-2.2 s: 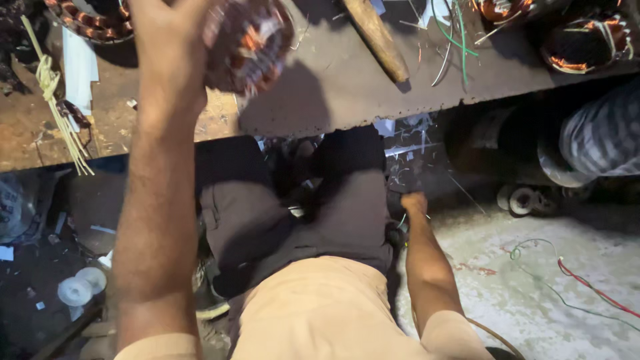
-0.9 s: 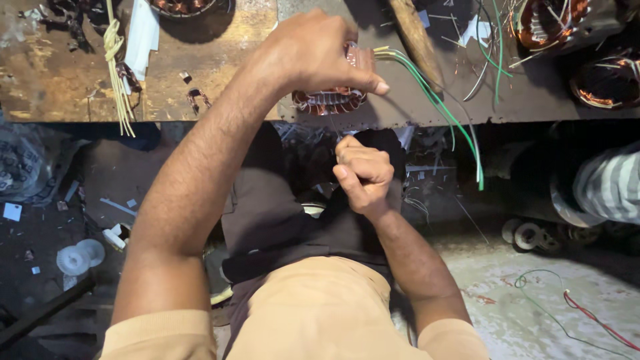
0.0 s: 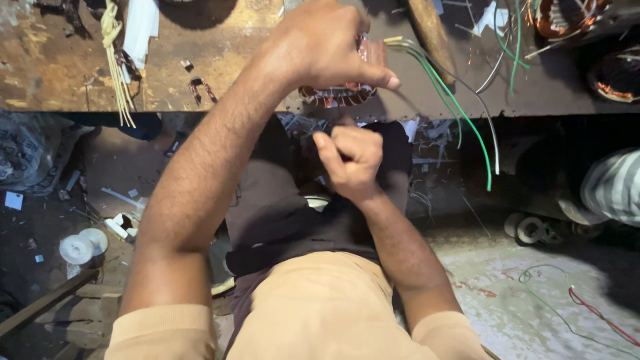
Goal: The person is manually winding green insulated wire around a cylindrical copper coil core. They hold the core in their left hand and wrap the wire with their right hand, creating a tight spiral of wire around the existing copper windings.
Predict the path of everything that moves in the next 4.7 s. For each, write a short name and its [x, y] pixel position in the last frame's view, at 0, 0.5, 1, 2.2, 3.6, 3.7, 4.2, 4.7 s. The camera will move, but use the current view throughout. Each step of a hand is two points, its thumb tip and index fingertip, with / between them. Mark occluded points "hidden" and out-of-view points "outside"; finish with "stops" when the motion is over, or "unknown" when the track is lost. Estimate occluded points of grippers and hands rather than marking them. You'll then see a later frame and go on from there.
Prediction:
copper-wound stator with green leads: [340, 72] [341, 73] [343, 69] [346, 59] [368, 65] [373, 66] stops
thin metal tool with wooden handle: [344, 120] [342, 120] [358, 130] [344, 105] [360, 112] [363, 117] [355, 113] [373, 127]
left hand: [386, 87]/[346, 53] [385, 84]/[347, 56] [387, 83]/[346, 52] [358, 27]/[364, 5] [400, 42]/[397, 30] [404, 49]/[401, 31] [401, 50]/[398, 34] [416, 51]/[406, 34]
right hand: [314, 138]/[339, 162] [298, 120]/[329, 146] [334, 155]/[360, 173] [309, 118]/[338, 143] [332, 128]/[354, 154] [324, 130]/[352, 155] [321, 118]/[346, 147] [352, 145]/[378, 171]

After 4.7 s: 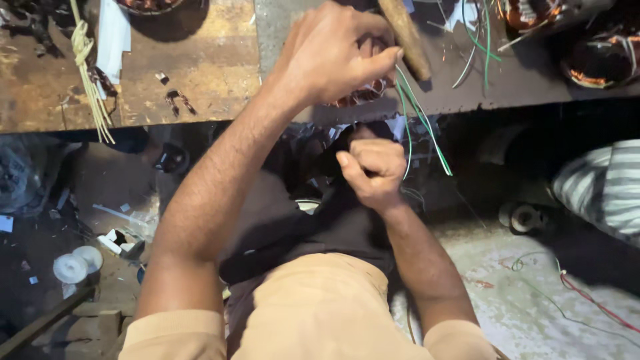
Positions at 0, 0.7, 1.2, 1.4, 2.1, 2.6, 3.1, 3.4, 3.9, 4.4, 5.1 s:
thin metal tool with wooden handle: [360, 129] [351, 129] [354, 115] [365, 135] [368, 112] [347, 115] [359, 131] [359, 134] [363, 118] [354, 117] [365, 134]
left hand: [396, 54]/[386, 37] [401, 58]/[389, 45] [401, 50]/[386, 40] [402, 57]/[384, 48] [410, 63]/[392, 51] [409, 69]/[382, 59] [413, 74]/[382, 55] [415, 78]/[380, 57] [412, 79]/[388, 60] [413, 79]/[384, 56] [413, 79]/[380, 59]
right hand: [341, 147]/[368, 171] [318, 138]/[342, 162] [318, 131]/[343, 154] [340, 159]/[365, 180] [333, 131]/[354, 157] [315, 127]/[333, 149] [350, 145]/[365, 168] [377, 146]/[373, 175] [336, 135]/[353, 162] [322, 129]/[336, 151] [354, 150]/[372, 173]

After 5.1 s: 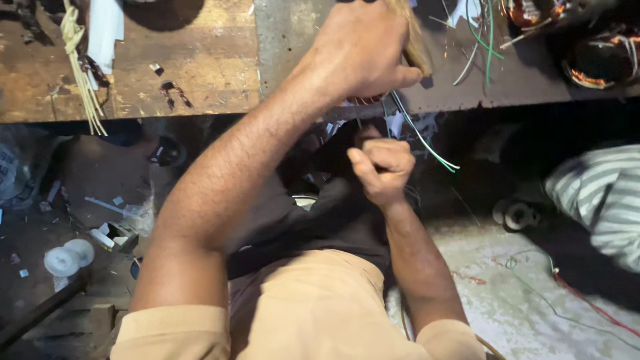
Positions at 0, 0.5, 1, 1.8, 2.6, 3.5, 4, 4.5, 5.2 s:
copper-wound stator with green leads: [362, 70] [362, 71] [360, 71] [359, 72] [349, 70] [344, 74] [348, 74] stops
thin metal tool with wooden handle: [364, 130] [363, 132] [360, 120] [349, 152] [374, 156] [346, 139] [337, 119] [349, 133] [343, 140]
left hand: [414, 74]/[380, 53] [411, 78]/[378, 61] [409, 71]/[405, 67] [372, 74]/[381, 34] [372, 56]/[363, 37] [358, 60]/[364, 36] [360, 58]/[366, 39] [377, 70]/[373, 52] [379, 69]/[376, 51]
right hand: [353, 146]/[371, 169] [362, 144]/[376, 171] [318, 133]/[341, 158] [328, 181]/[354, 197] [382, 203]/[385, 214] [343, 157]/[359, 181] [304, 130]/[328, 155] [335, 159]/[355, 178] [309, 167]/[338, 187]

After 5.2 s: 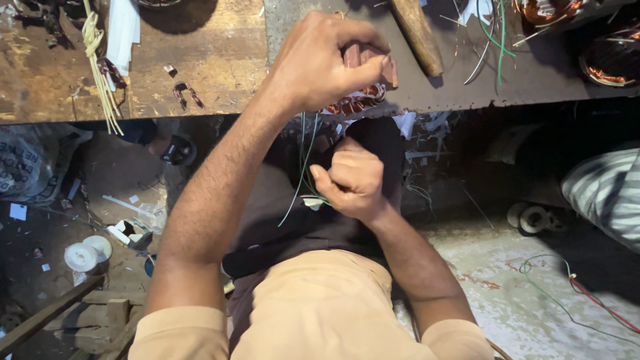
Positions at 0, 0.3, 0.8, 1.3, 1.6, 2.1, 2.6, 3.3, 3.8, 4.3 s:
thin metal tool with wooden handle: [346, 139] [352, 125] [345, 122] [348, 119] [355, 152] [364, 137] [355, 138] [354, 118] [351, 118] [365, 132]
left hand: [383, 67]/[380, 48] [387, 74]/[381, 57] [381, 60]/[380, 42] [389, 63]/[383, 47] [389, 66]/[383, 51] [388, 67]/[388, 51] [387, 67]/[387, 52] [389, 59]/[388, 42] [389, 63]/[388, 47] [397, 69]/[389, 60]
right hand: [312, 165]/[341, 186] [327, 142]/[345, 167] [309, 136]/[336, 161] [312, 130]/[340, 154] [327, 184]/[355, 202] [369, 151]/[381, 179] [326, 162]/[356, 181] [315, 133]/[342, 159] [311, 137]/[340, 157] [340, 158]/[368, 180]

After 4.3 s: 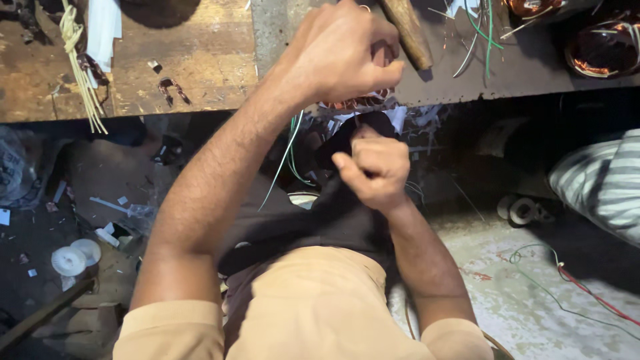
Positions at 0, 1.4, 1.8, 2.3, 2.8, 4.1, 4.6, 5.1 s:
thin metal tool with wooden handle: [361, 129] [350, 111] [335, 113] [350, 126] [350, 132] [348, 111] [353, 141] [360, 129]
left hand: [391, 67]/[383, 57] [386, 63]/[381, 48] [383, 75]/[366, 64] [390, 66]/[374, 52] stops
right hand: [336, 155]/[365, 176] [314, 133]/[342, 153] [298, 135]/[321, 153] [335, 149]/[356, 170] [344, 146]/[359, 171] [314, 121]/[330, 143] [324, 165]/[348, 184] [349, 148]/[372, 168]

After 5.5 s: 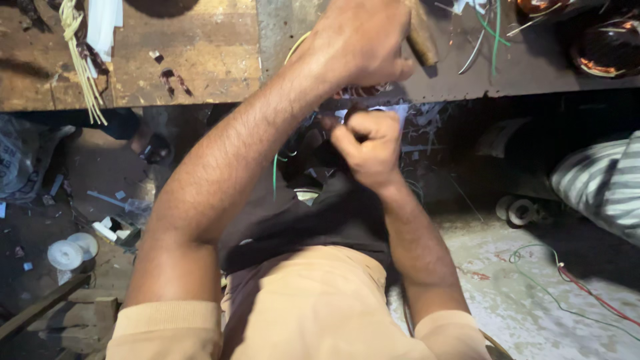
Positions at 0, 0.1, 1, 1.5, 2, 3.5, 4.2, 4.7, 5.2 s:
thin metal tool with wooden handle: [356, 110] [351, 115] [343, 108] [348, 128] [346, 130] [339, 115] [350, 129] stops
left hand: [399, 66]/[380, 44] [399, 72]/[418, 60] [385, 42]/[378, 16] [389, 30]/[367, 23] [374, 24]/[366, 19] [372, 34]/[368, 21] [384, 36]/[367, 30] [390, 34]/[373, 30] [393, 37]/[370, 34]
right hand: [323, 129]/[351, 153] [319, 129]/[344, 150] [304, 129]/[334, 152] [328, 158]/[352, 178] [344, 149]/[357, 173] [304, 128]/[332, 151] [324, 151]/[353, 170] [315, 158]/[345, 176] [309, 154]/[341, 173]

